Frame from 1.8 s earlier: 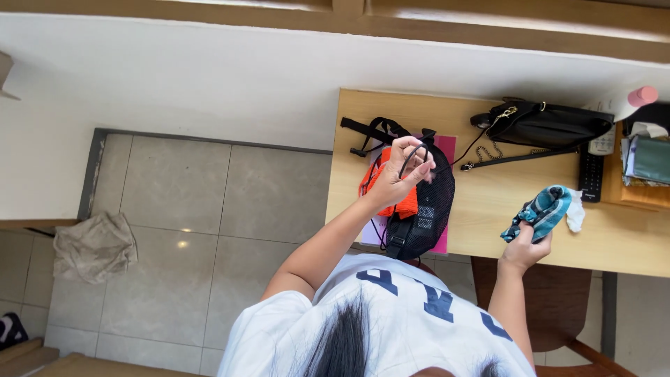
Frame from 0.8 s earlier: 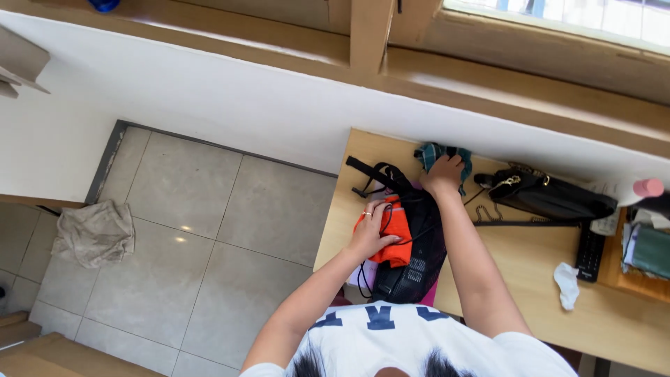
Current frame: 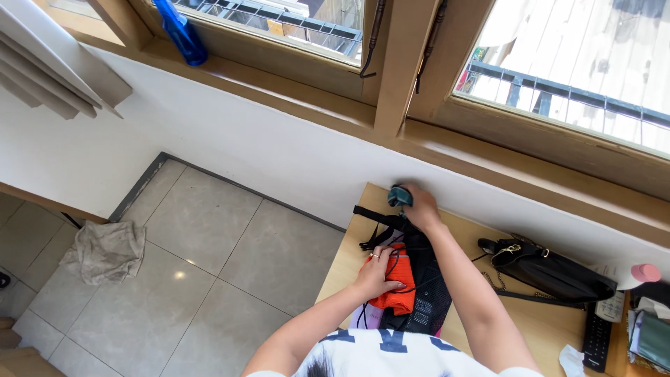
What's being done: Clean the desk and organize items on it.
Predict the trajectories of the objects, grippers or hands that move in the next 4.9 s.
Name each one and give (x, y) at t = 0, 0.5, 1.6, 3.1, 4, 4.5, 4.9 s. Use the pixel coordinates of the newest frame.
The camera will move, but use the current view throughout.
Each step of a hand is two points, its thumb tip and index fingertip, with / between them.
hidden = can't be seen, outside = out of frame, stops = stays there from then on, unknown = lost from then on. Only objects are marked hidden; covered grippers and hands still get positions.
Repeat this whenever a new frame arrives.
teal plaid cloth: (400, 196) (474, 269) (445, 333) (443, 324) (489, 332) (454, 341) (357, 323)
black cable: (392, 264) (392, 264) (392, 264) (392, 264) (392, 264) (376, 259) (371, 268)
orange cloth: (396, 281) (399, 277) (391, 283) (373, 248) stops
black waist bag: (424, 285) (424, 285) (423, 292) (409, 256) stops
left hand: (403, 287)/(392, 247) (403, 285)/(392, 247) (404, 331)/(400, 278) (360, 308)/(355, 267) (381, 327)/(374, 293) (375, 303)/(375, 300) (366, 297)/(369, 293)
right hand: (405, 206)/(403, 186) (488, 275)/(494, 255) (466, 305)/(450, 311) (424, 323)/(443, 312) (458, 330)/(484, 315) (436, 348)/(442, 328) (353, 341)/(341, 315)

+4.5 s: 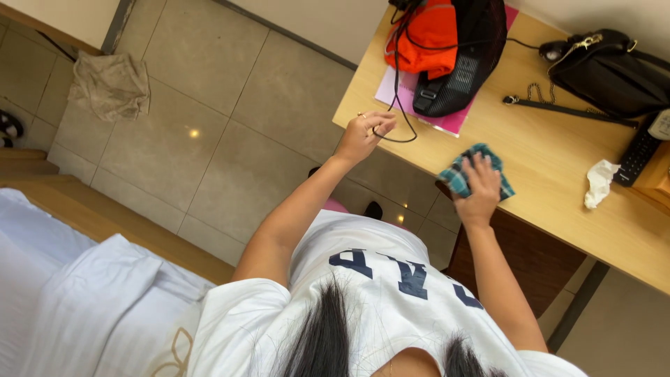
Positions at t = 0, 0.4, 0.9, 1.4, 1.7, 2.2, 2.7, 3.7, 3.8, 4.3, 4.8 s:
teal plaid cloth: (475, 174) (369, 154) (373, 232) (418, 205) (429, 250) (453, 288) (453, 247) (453, 290) (458, 283) (560, 352) (650, 308)
black cable: (395, 103) (389, 106) (381, 147) (350, 136) stops
left hand: (393, 127)/(393, 126) (384, 114)/(388, 111) (361, 164)/(377, 166) (381, 195)/(386, 177) (416, 237)/(419, 226) (461, 254)/(448, 254) (468, 252)/(461, 245) (446, 275)/(480, 259) (457, 266)/(475, 261) (573, 359)/(617, 343) (631, 276)/(643, 267)
right hand: (452, 182)/(465, 160) (363, 173)/(352, 144) (381, 240)/(376, 222) (437, 216)/(437, 199) (457, 250)/(451, 234) (473, 306)/(477, 287) (470, 301)/(483, 291) (489, 305)/(524, 303) (491, 298)/(519, 290) (546, 337)/(617, 334) (627, 285)/outside

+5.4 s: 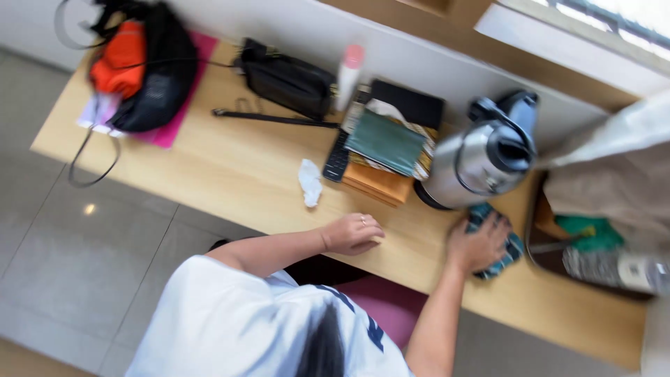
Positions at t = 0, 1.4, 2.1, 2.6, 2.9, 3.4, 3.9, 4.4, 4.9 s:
teal plaid cloth: (494, 242) (151, 144) stops
orange cloth: (119, 60) (118, 80) (62, 85) (25, 94) outside outside outside outside outside
left hand: (377, 242)/(381, 234) (142, 109)/(128, 95) (23, 64)/(29, 62) outside outside outside outside outside outside
right hand: (466, 220)/(498, 212) (147, 195)/(166, 159) (158, 165)/(179, 160) (1, 92)/(55, 85) outside outside outside outside outside/(25, 245)

